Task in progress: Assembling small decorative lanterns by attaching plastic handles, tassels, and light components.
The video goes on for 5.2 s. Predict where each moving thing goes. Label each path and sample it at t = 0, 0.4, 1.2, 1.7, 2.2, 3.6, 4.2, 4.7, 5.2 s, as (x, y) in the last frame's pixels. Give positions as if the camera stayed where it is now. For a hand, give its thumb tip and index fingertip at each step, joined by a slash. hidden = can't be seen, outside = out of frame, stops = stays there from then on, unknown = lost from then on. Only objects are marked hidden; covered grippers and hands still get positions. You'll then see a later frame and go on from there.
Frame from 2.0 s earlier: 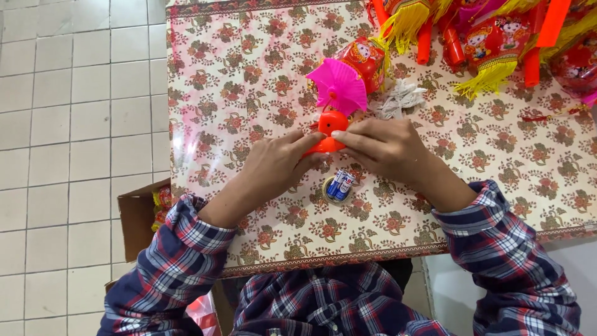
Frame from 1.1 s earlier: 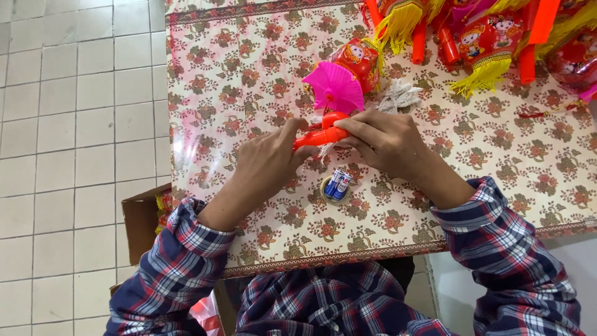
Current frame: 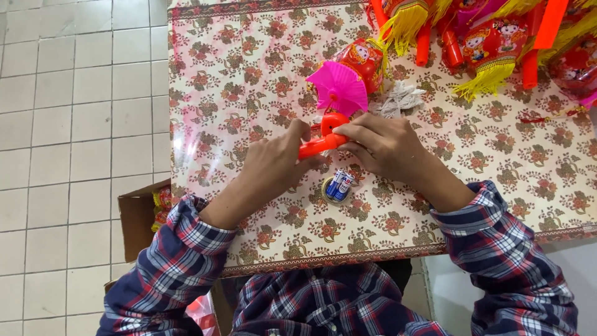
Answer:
red lantern with pink canopy and orange handle: (342, 90) (341, 89) (342, 89) (342, 89) (343, 88) (295, 78) (304, 91) (308, 101) (327, 116)
white wiping rag: (400, 99) (400, 99) (400, 99) (400, 99) hidden (364, 112) (366, 98) (363, 90) (396, 128)
left hand: (322, 161)/(306, 140) (318, 158)/(309, 140) (323, 150)/(319, 139) (323, 160)/(312, 147) (299, 137)/(301, 128) (300, 97)/(251, 56) (307, 109)/(267, 65) (310, 117)/(280, 72) (332, 144)/(308, 95)
right hand: (340, 144)/(336, 129) (339, 147)/(336, 131) (337, 147)/(334, 132) (331, 152)/(330, 137) (378, 99)/(373, 79) (382, 105)/(379, 99) (377, 93)/(370, 95) (377, 101)/(372, 85) (399, 113)/(400, 119)

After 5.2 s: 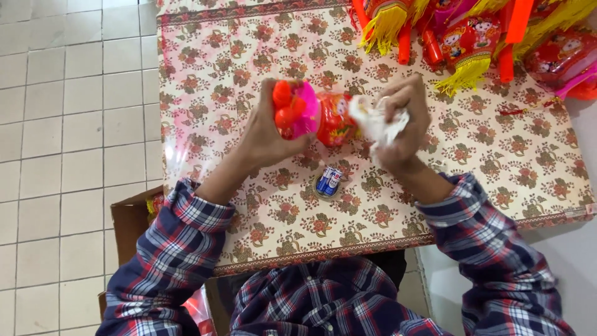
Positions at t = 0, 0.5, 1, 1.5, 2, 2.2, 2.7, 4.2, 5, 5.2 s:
red lantern with pink canopy and orange handle: (314, 112) (317, 114) (325, 116) (321, 116) (324, 117) (324, 117) (327, 117) (332, 118) (321, 115) (317, 107)
white wiping rag: (382, 122) (338, 113) (380, 102) (345, 105) (353, 103) (350, 108) (371, 106) (355, 80) (337, 90) (343, 70)
left hand: (320, 139)/(296, 92) (325, 138)/(308, 95) (324, 138)/(304, 95) (330, 142)/(310, 99) (328, 141)/(307, 100) (327, 141)/(305, 101) (325, 142)/(305, 101) (340, 162)/(313, 108) (325, 122)/(297, 93) (315, 111)/(291, 91)
right hand: (383, 108)/(385, 114) (337, 106)/(331, 85) (399, 76)/(395, 74) (342, 96)/(330, 83) (353, 98)/(336, 92) (348, 103)/(332, 89) (375, 93)/(361, 97) (360, 97)/(340, 94) (349, 97)/(334, 74) (360, 88)/(347, 67)

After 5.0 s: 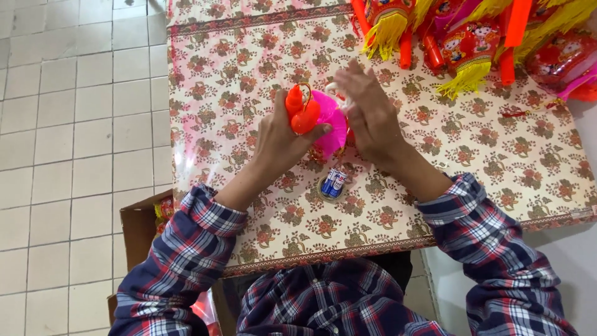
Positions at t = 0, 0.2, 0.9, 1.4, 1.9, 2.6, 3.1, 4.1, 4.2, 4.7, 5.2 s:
red lantern with pink canopy and orange handle: (325, 119) (321, 111) (323, 115) (321, 115) (317, 109) (319, 109) (321, 109) (317, 105) (314, 105) (310, 98) (301, 94)
white wiping rag: (340, 94) (346, 75) (341, 97) (348, 99) (338, 93) (340, 90) (341, 86) (342, 75) (331, 85) (331, 94) (328, 86)
left hand: (329, 126)/(302, 98) (319, 115)/(295, 96) (329, 119)/(300, 99) (320, 110)/(317, 119) (336, 129)/(306, 98) (339, 132)/(302, 92) (338, 137)/(303, 93) (330, 130)/(302, 128) (330, 130)/(304, 129) (328, 119)/(306, 134) (311, 103)/(301, 125)
right hand: (351, 101)/(337, 79) (362, 92)/(349, 72) (349, 96)/(334, 74) (355, 99)/(342, 80) (348, 99)/(331, 78) (349, 96)/(332, 77) (356, 91)/(345, 95) (347, 86)/(338, 62) (338, 96)/(328, 69) (337, 99)/(333, 65) (343, 96)/(336, 62)

